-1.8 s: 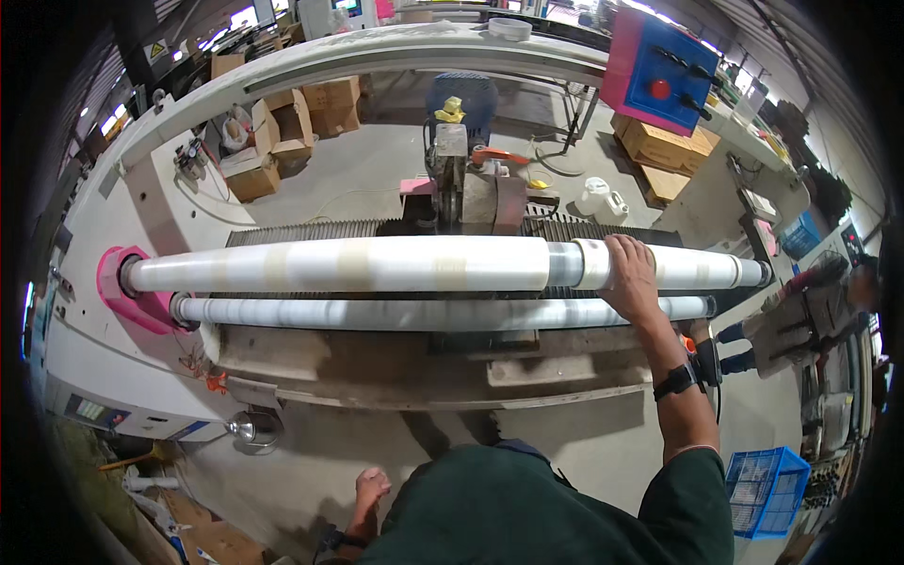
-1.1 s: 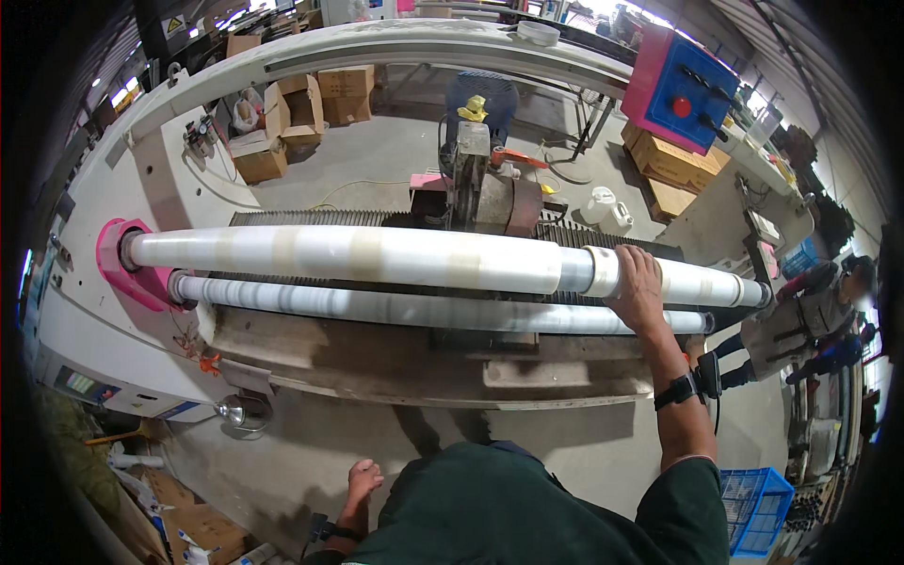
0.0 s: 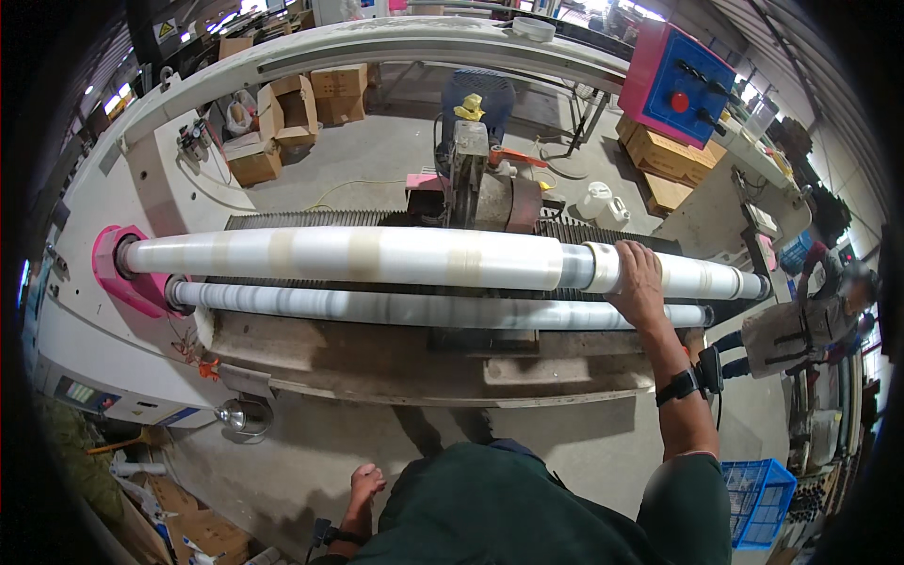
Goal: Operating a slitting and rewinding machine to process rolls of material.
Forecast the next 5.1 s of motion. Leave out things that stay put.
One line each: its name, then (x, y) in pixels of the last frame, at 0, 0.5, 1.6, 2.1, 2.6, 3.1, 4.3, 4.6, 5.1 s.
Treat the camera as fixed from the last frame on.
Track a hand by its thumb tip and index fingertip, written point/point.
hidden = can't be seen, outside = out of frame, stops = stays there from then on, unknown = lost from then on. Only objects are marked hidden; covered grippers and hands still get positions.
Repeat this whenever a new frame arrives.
white tape roll segment: (626, 271) (599, 271) (602, 256) (590, 258) stops
white tape roll segment: (518, 263) (518, 263) (514, 263) (537, 260) (535, 262) (543, 263) (540, 260) (533, 261) (500, 259)
left hand: (377, 470)/(376, 465) (369, 473)/(367, 476) (360, 463)/(360, 461) (344, 451)/(342, 444) (295, 446)/(295, 443) (308, 442)/(309, 438) stops
right hand: (615, 291)/(622, 244) (555, 296)/(563, 239) (528, 288)/(526, 244) (546, 308)/(552, 255) (522, 320)/(533, 272) (520, 287)/(525, 236) (517, 284)/(523, 233) (511, 288)/(516, 231) (434, 285)/(429, 226)

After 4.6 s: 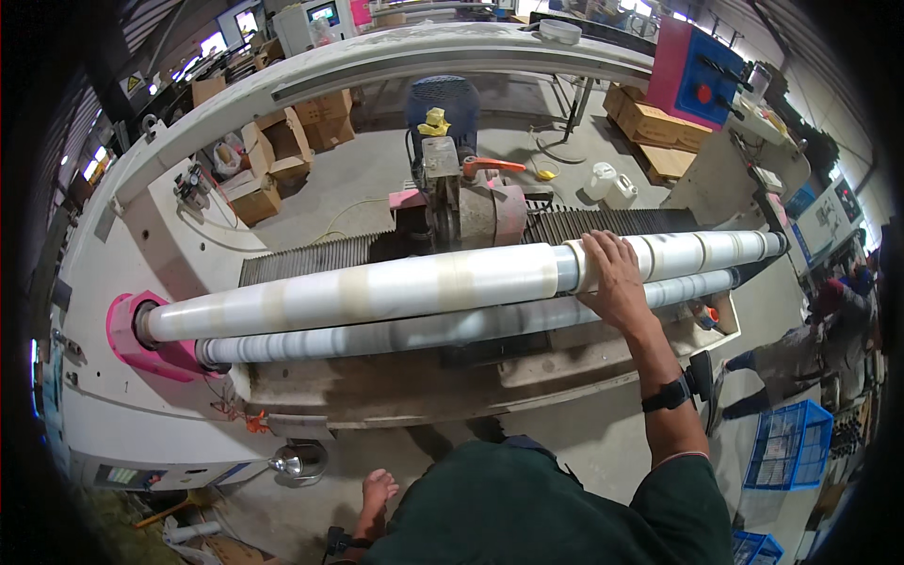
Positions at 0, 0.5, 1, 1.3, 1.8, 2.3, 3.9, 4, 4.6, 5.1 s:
white tape roll segment: (610, 263) (592, 267) (603, 263) (627, 261) stops
white tape roll segment: (511, 274) (511, 274) (517, 273) (549, 269) (553, 267) (552, 267) (536, 272) (532, 273) (508, 279) (549, 273)
white tape roll segment: hidden hidden hidden (417, 286) (417, 286) (417, 286) (417, 286) (417, 286) (412, 288) (459, 281)
left hand: (388, 476)/(387, 471) (388, 478)/(386, 475) (388, 479)/(387, 477) (385, 485)/(385, 482) (376, 485)/(376, 482) (379, 486)/(378, 482) (383, 485)/(384, 485) (383, 485)/(384, 485) (380, 491)/(381, 487) (376, 494)/(378, 492)
right hand: (587, 290)/(590, 236) (520, 301)/(510, 244) (533, 295)/(525, 248) (556, 286)/(550, 240) (559, 284)/(552, 238) (558, 288)/(551, 238) (536, 300)/(532, 240) (523, 304)/(519, 241) (433, 310)/(417, 259) (478, 304)/(466, 250)

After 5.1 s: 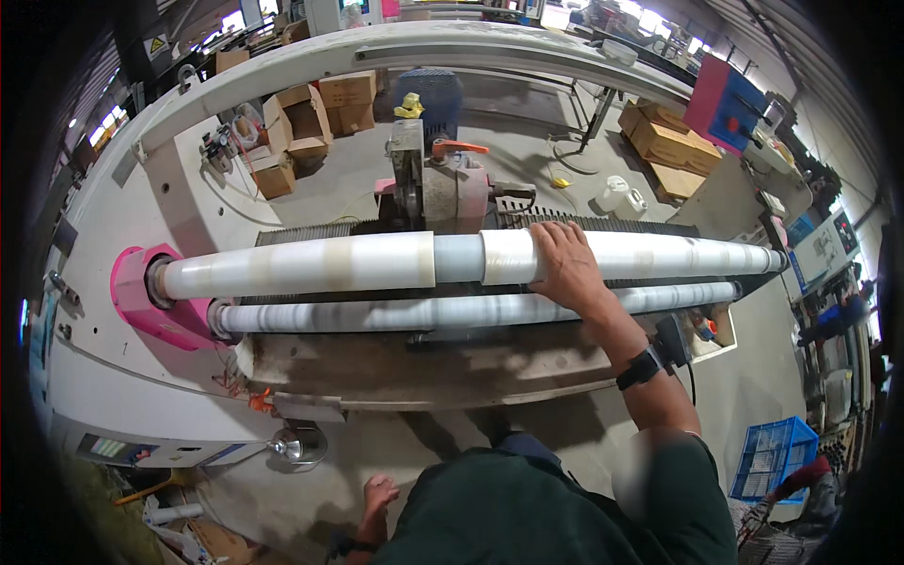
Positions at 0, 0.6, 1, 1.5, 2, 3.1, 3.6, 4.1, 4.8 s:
white tape roll segment: (612, 254) (627, 255) (641, 257) stops
left hand: (388, 479)/(389, 478) (382, 485)/(383, 486) (361, 482)/(360, 481) (319, 465)/(319, 461) (341, 453)/(340, 449) (339, 463)/(338, 458) (343, 468)/(343, 464) (345, 449)/(350, 454) (450, 437)/(440, 438)
right hand: (538, 281)/(536, 228) (543, 283)/(532, 226) (507, 340)/(510, 291) (429, 458)/(423, 427) (437, 457)/(432, 426) (437, 430)/(430, 398) (451, 342)/(446, 298) (669, 172)/(708, 142) (721, 151)/(741, 136)

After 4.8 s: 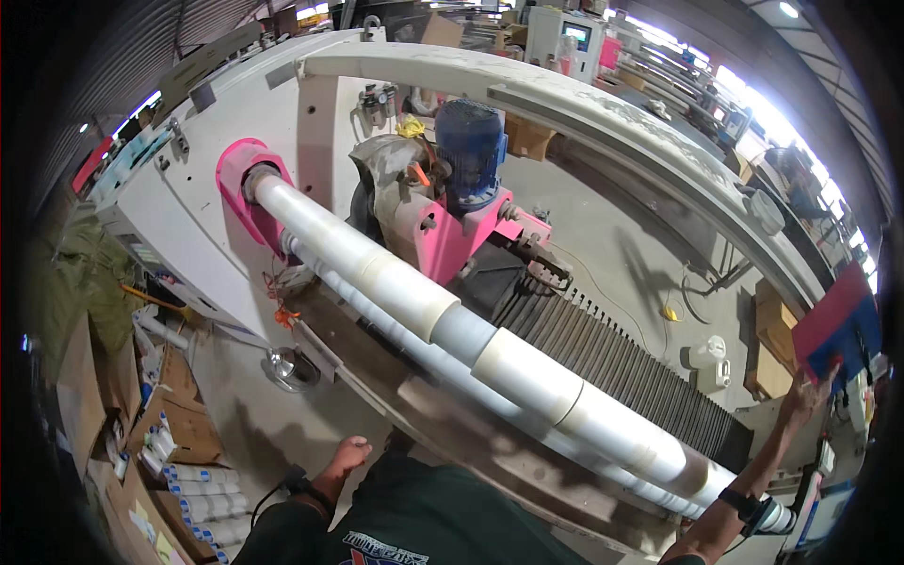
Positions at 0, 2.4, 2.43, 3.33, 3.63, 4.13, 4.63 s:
white tape roll segment: (527, 376) (527, 376) (527, 376) (474, 311) (483, 318) stops
left hand: (370, 446)/(366, 441) (349, 417)/(349, 413) (342, 415)/(342, 411) (288, 417)/(291, 415) (282, 408)/(283, 409) (260, 378)/(264, 376) (284, 377)/(290, 375)
right hand: (809, 363)/(839, 357) (589, 365)/(616, 315) (539, 357)/(563, 305) (427, 328)/(438, 277) (432, 330)/(449, 278) (414, 316)/(423, 265) (412, 313)/(418, 264)

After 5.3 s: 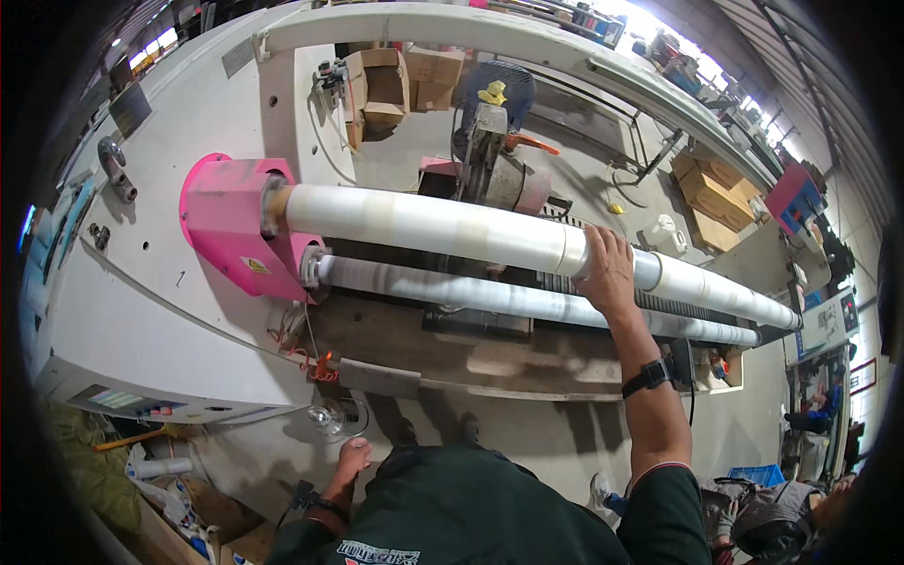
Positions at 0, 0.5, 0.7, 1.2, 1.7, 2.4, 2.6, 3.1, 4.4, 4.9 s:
white tape roll segment: (600, 258) (602, 258) (601, 258) (600, 259) (602, 261) (611, 263) (616, 263) (620, 262) (627, 263) (629, 266)
white tape roll segment: (518, 242) (518, 242) (518, 242) (518, 242) (518, 242) (535, 244) (540, 245) (541, 244) (549, 244) (552, 246)
right hand: (590, 264)/(591, 230) (590, 266)/(593, 229) (586, 273)/(594, 227) (584, 275)/(594, 229) (571, 281)/(585, 224) (547, 272)/(555, 221) (555, 266)/(562, 220) (558, 267)/(565, 219) stops

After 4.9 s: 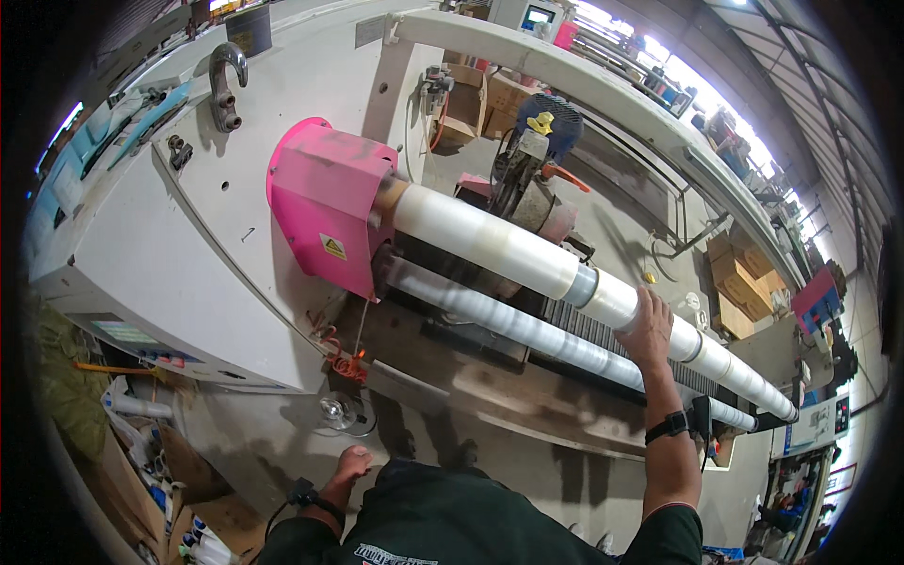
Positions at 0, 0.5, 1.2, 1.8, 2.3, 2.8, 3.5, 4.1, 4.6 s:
left hand: (370, 455)/(367, 452) (360, 456)/(360, 459) (350, 456)/(348, 456) (356, 451)/(357, 450) (430, 455)/(424, 446) (373, 492)/(371, 489) (359, 457)/(360, 456) (399, 465)/(397, 458) (390, 475)/(385, 467)
right hand: (626, 328)/(643, 288) (619, 327)/(638, 284) (555, 301)/(576, 257) (500, 547)/(498, 550) (527, 534)/(531, 527) (513, 555)/(514, 551) (467, 564)/(473, 562) (487, 563)/(492, 559) outside

